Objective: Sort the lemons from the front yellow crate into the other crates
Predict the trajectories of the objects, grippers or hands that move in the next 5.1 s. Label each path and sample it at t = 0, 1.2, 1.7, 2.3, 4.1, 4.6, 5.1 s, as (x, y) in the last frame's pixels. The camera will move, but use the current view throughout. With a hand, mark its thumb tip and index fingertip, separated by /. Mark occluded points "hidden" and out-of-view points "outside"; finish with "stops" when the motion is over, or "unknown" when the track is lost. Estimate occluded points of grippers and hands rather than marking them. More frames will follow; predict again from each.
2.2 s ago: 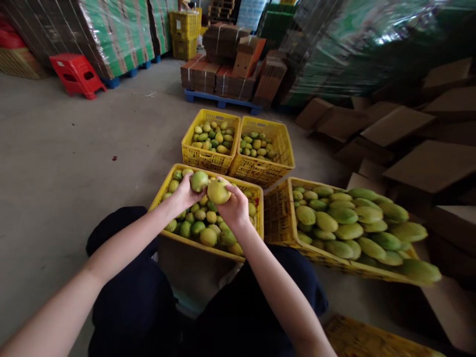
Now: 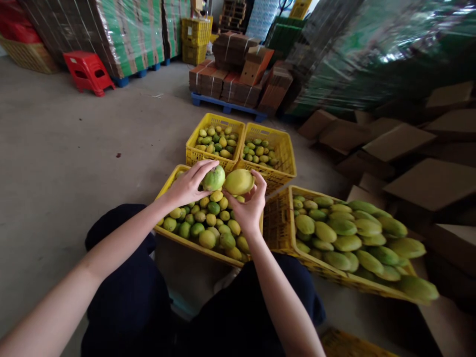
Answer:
round green lemon: (213, 178) (199, 161) (200, 160) (203, 164) hidden hidden hidden
large yellow lemon: hidden (245, 180) (246, 182) (246, 181) (231, 196) (235, 199) (238, 200)
left hand: (214, 193)/(217, 166) (212, 176)/(194, 142) (213, 180)/(198, 143) (214, 184)/(203, 147) (197, 216)/(197, 209) (187, 197)/(187, 191) (193, 198)/(192, 192)

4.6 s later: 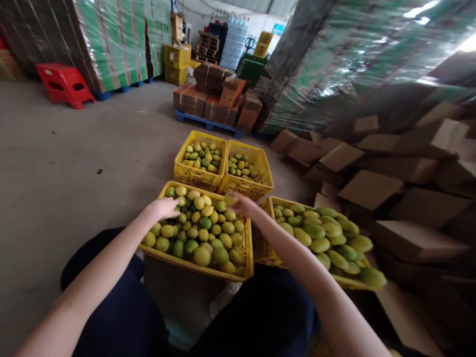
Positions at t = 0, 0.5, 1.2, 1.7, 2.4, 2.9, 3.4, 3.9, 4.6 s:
yellow lemon with dark scars: hidden hidden hidden (187, 196) (179, 189) (215, 206) (217, 202) (222, 220) (206, 199)
pale green lemon: hidden hidden hidden hidden (219, 208) (238, 205) (237, 207) (242, 216) (225, 204)
left hand: (180, 216)/(178, 208) (187, 217)/(185, 210) (186, 216)/(185, 209) (184, 189)/(195, 187) (173, 182)/(185, 184) (213, 197)/(222, 203) (228, 213)/(224, 195) (226, 227)/(239, 211) (206, 195)/(210, 183)

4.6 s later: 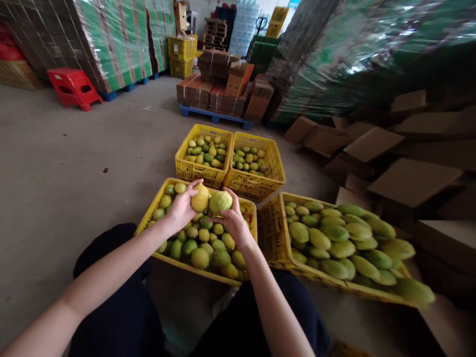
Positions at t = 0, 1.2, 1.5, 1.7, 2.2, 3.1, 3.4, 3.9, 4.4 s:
yellow lemon with dark scars: (199, 197) (200, 181) (199, 186) (196, 185) (203, 195) (196, 203) (197, 205) (210, 211) (209, 209)
pale green lemon: (220, 203) (229, 199) (229, 202) (228, 200) (237, 203) (240, 212) (241, 215) (227, 207) hidden
left hand: (199, 192)/(204, 179) (205, 182)/(199, 179) (201, 186)/(197, 181) (193, 178)/(198, 181) (197, 184)/(213, 185) (197, 191)/(203, 186) (200, 191)/(203, 191) (210, 195)/(220, 192) (213, 191)/(218, 200)
right hand: (221, 212)/(223, 189) (232, 201)/(230, 192) (232, 200)/(227, 197) (231, 200)/(229, 195) (244, 192)/(232, 196) (250, 207)/(240, 197) (247, 201)/(238, 200) (236, 195)/(233, 195) (197, 212)/(209, 196)

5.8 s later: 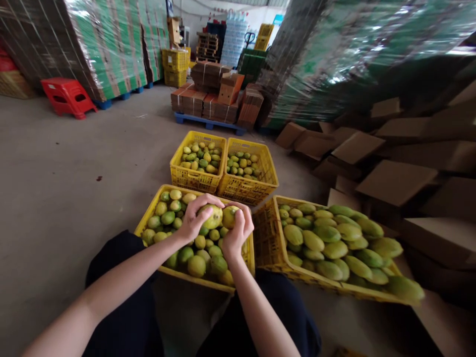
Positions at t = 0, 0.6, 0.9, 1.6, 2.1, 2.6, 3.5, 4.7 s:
yellow lemon with dark scars: (231, 216) (225, 226) (224, 226) (224, 223) (217, 216) (217, 216) (218, 217) (234, 218)
pale green lemon: (212, 216) (200, 224) (201, 224) (202, 221) (200, 215) (200, 216) (199, 211) (194, 199)
left hand: (213, 208)/(221, 209) (209, 224)/(215, 217) (210, 217)/(215, 217) (213, 214)/(217, 215) (205, 199)/(204, 206) (204, 199)/(206, 204) (200, 198)/(205, 199) (188, 184)/(191, 188)
right hand: (238, 209)/(226, 209) (235, 221)/(220, 217) (233, 220)/(221, 216) (231, 213)/(222, 214) (224, 205)/(219, 213) (222, 205)/(218, 211) (222, 208)/(219, 210) (238, 207)/(230, 206)

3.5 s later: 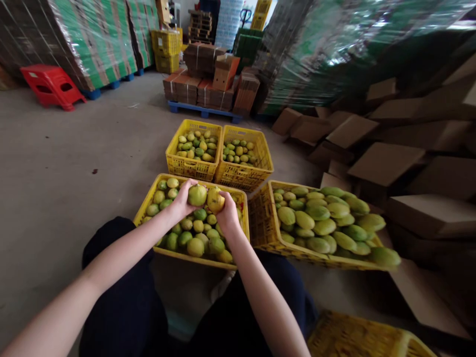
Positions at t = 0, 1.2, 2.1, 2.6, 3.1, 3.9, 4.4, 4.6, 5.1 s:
yellow lemon with dark scars: (216, 199) (231, 200) (219, 193) (215, 194) (225, 193) (223, 209) hidden hidden hidden
pale green lemon: (197, 195) (191, 184) (198, 177) (194, 176) (199, 193) (186, 187) (163, 173) (161, 173) (177, 188)
left hand: (198, 182)/(202, 183) (185, 170)/(188, 173) (199, 188)/(202, 167) (203, 193)/(196, 160) (204, 205)/(205, 176) (182, 174)/(190, 170) (157, 165)/(160, 160) (156, 165)/(158, 160) (174, 181)/(180, 180)
right hand: (219, 191)/(216, 193) (235, 189)/(227, 188) (215, 198)/(224, 180) (204, 205)/(218, 182) (211, 206)/(232, 177) (224, 196)/(219, 197) unknown

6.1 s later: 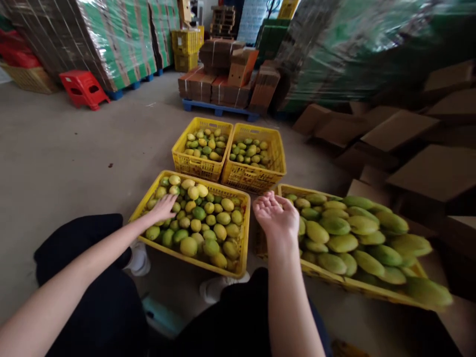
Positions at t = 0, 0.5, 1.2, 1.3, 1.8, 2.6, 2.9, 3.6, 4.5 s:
dark green lemon: hidden hidden (165, 215) (162, 216) (211, 206) (213, 202) (210, 191) (217, 206) (208, 196)
pale yellow lemon: (188, 184) (188, 184) (188, 184) (188, 184) (187, 184) (186, 184) (193, 187) (212, 192) (195, 192)
left hand: (184, 206)/(179, 199) (178, 229)/(178, 225) (167, 222)/(169, 216) (169, 219)/(169, 217) (187, 185)/(194, 189) (189, 192)/(187, 177) (192, 194)/(193, 179) (209, 182)/(209, 187) (197, 201)/(196, 189)
right hand: (271, 197)/(274, 194) (254, 187)/(260, 185) (212, 191)/(214, 188) (208, 193)/(209, 190) (216, 190)/(212, 191) (204, 197)/(215, 193) (195, 197)/(211, 183) (225, 190)/(221, 195) (206, 199)/(209, 184)

